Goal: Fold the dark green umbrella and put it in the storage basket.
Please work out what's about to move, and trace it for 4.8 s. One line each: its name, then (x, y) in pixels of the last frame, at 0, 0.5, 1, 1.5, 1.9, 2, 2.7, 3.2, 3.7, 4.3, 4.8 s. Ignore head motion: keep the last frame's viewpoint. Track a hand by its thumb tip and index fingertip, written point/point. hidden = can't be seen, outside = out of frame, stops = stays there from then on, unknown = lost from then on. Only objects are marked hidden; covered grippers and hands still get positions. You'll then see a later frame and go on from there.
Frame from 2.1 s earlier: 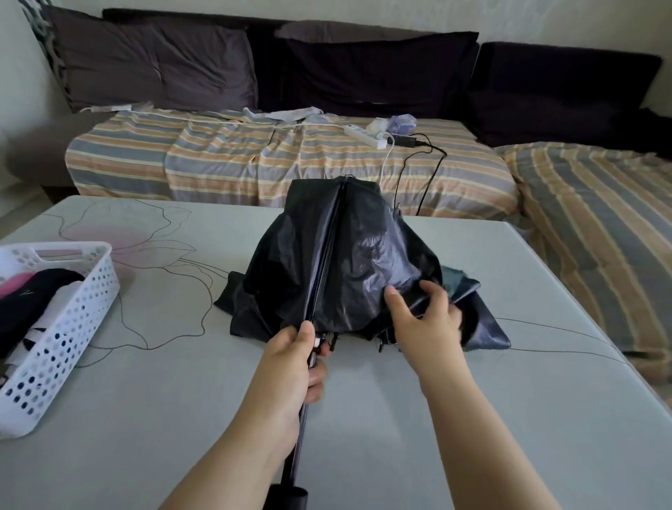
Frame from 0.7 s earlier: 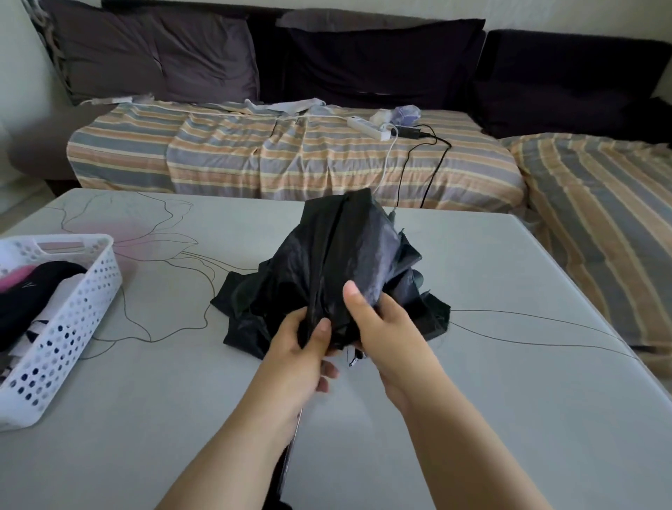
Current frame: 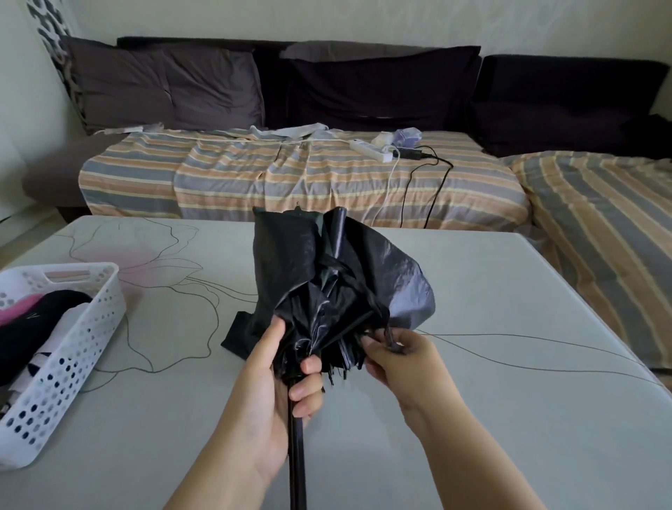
dark folding umbrella: (320, 300) (312, 304) (301, 309) (305, 300) (308, 321) (311, 327) (302, 339) (292, 337) (292, 332) (301, 334) (306, 304)
left hand: (290, 316)/(315, 336) (307, 334)/(343, 356) (296, 333)/(330, 345) (281, 328)/(301, 337) (281, 347)/(306, 348) (285, 351)/(317, 353) (311, 360)/(311, 381) (301, 354)/(297, 386) (296, 356)/(293, 372) (305, 361)/(305, 373) (308, 341)/(300, 351)
right hand: (362, 339)/(365, 341) (328, 351)/(330, 353) (320, 331)/(326, 361) (395, 311)/(400, 326) (377, 344)/(387, 341) (359, 348)/(368, 348) (326, 376)/(313, 377) (310, 387)/(294, 384) (348, 357)/(346, 377) (323, 373)/(329, 380) (334, 345)/(327, 363)

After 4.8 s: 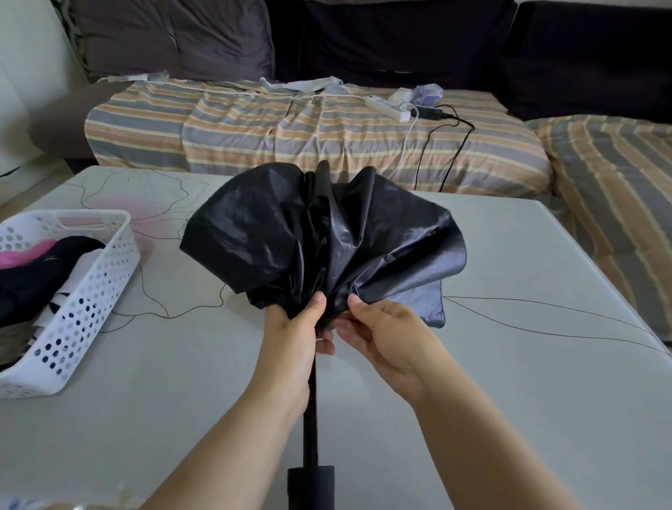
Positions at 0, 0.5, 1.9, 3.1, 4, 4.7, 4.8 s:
dark folding umbrella: (320, 256) (331, 258) (330, 252) (334, 281) (302, 254) (300, 234) (307, 233)
left hand: (322, 291)/(313, 301) (331, 305)/(329, 294) (335, 290)/(336, 293) (330, 311)/(338, 305) (309, 283)/(310, 283) (315, 285)/(319, 273) (320, 286)/(321, 273)
right hand: (347, 297)/(340, 313) (334, 306)/(352, 328) (338, 281)/(360, 296) (343, 333)/(321, 297) (321, 411)/(303, 347) (328, 385)/(327, 272) (327, 388)/(324, 273)

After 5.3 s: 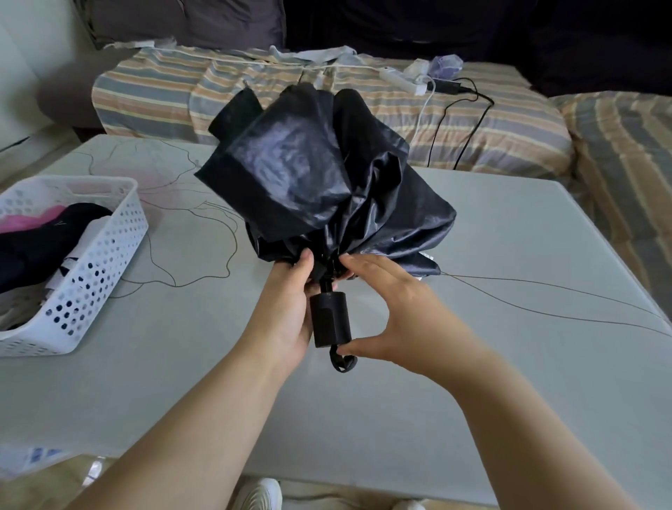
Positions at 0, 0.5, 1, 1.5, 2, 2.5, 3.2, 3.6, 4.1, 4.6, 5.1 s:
dark folding umbrella: (323, 200) (332, 195) (331, 191) (327, 187) (328, 182) (332, 182) (339, 191) (344, 261) (347, 276) (346, 279) (351, 279)
left hand: (308, 247)/(330, 242) (315, 247)/(337, 243) (310, 261)/(328, 251) (301, 258)/(315, 247) (298, 251)/(317, 236) (309, 247)/(327, 241) (315, 251)/(331, 247) (325, 293)/(348, 293) (327, 314)/(345, 309) (325, 313)/(321, 321) (365, 358)/(358, 298)
right hand: (336, 348)/(333, 253) (330, 335)/(339, 258) (328, 334)/(338, 258) (332, 333)/(339, 258) (336, 331)/(341, 256) (334, 333)/(342, 259) (333, 333)/(341, 258) (333, 366)/(340, 294) (337, 384)/(345, 305) (336, 390)/(335, 292) (341, 389)/(348, 297)

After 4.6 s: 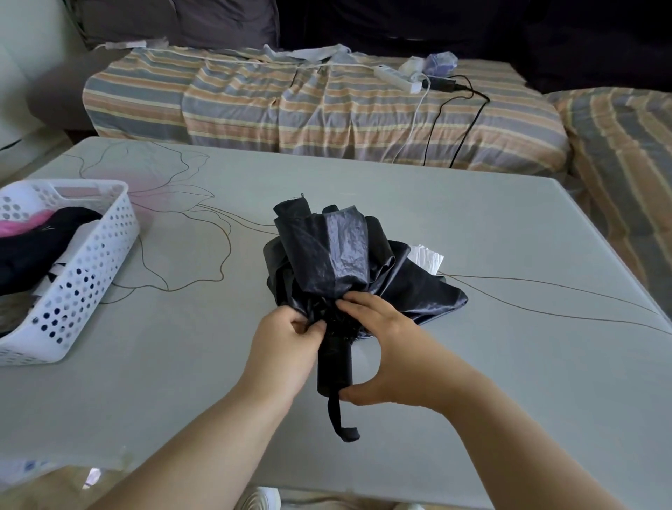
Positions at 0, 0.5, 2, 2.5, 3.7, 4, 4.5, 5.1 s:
dark folding umbrella: (341, 282) (346, 282) (344, 282) (349, 278) (325, 235) (319, 217) (319, 228) (321, 222)
left hand: (320, 317)/(316, 325) (361, 363)/(353, 301) (350, 322)/(343, 293) (355, 317)/(344, 285) (334, 284)/(323, 254) (334, 272)/(322, 242) (333, 281)/(319, 244) (334, 279)/(326, 247)
right hand: (332, 396)/(329, 295) (336, 395)/(343, 300) (324, 393)/(341, 315) (330, 391)/(336, 308) (325, 355)/(344, 376) (332, 336)/(350, 356) (323, 340)/(328, 270) (324, 343)/(346, 272)

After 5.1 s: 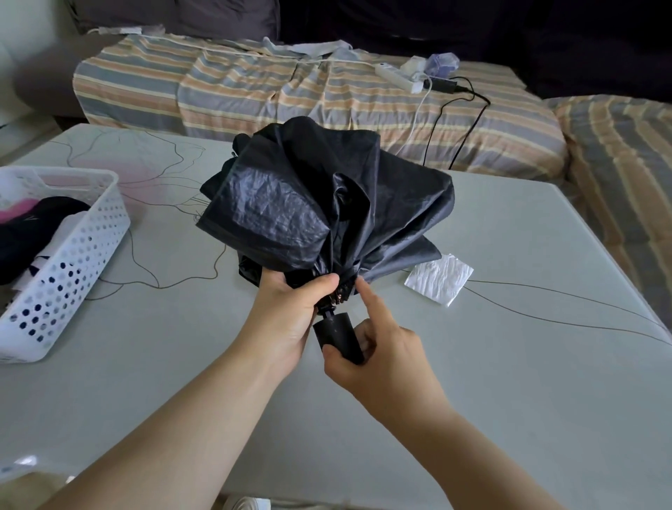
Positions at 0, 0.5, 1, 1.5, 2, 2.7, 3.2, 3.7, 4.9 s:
dark folding umbrella: (323, 221) (320, 229) (311, 211) (305, 206) (303, 207) (308, 214) (313, 219) (312, 212) (293, 213)
left hand: (335, 281)/(327, 247) (340, 279)/(326, 243) (337, 273)/(333, 246) (339, 271)/(337, 250) (342, 272)/(344, 256) (345, 274)/(345, 255) (311, 270)/(326, 251) (327, 255)/(345, 240) (334, 266)/(306, 274)
right hand: (323, 348)/(347, 274) (327, 351)/(331, 283) (326, 337)/(331, 334) (329, 331)/(335, 321) (327, 330)/(338, 311) (329, 331)/(347, 285) (340, 325)/(342, 277) (345, 322)/(344, 285) (325, 333)/(327, 294)

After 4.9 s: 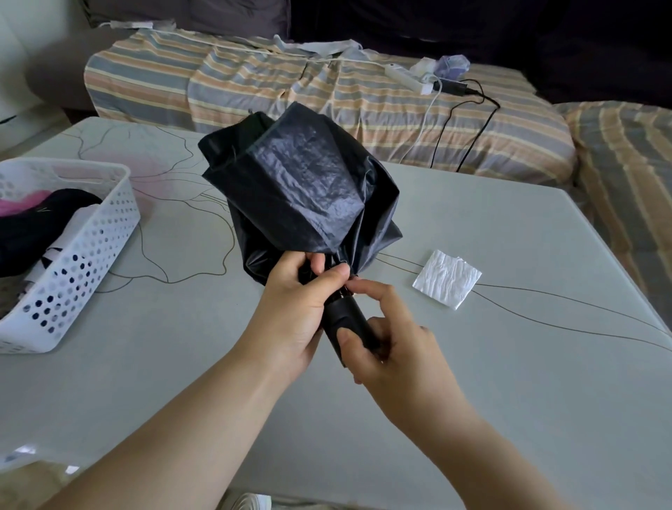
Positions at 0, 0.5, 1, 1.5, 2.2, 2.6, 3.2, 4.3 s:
dark folding umbrella: (309, 212) (310, 199) (302, 203) (295, 201) (301, 201) (319, 202) (325, 221) (349, 249)
left hand: (347, 266)/(320, 273) (349, 261)/(325, 262) (346, 262)/(323, 262) (343, 255)/(321, 259) (347, 259)/(338, 261) (354, 260)/(353, 265) (342, 278)/(361, 273) (229, 287)/(223, 268)
right hand: (337, 333)/(341, 294) (336, 322)/(345, 326) (338, 330)/(346, 275) (331, 332)/(331, 282) (330, 318)/(364, 314) (337, 315)/(374, 321) (347, 310)/(372, 317) (378, 311)/(380, 320)

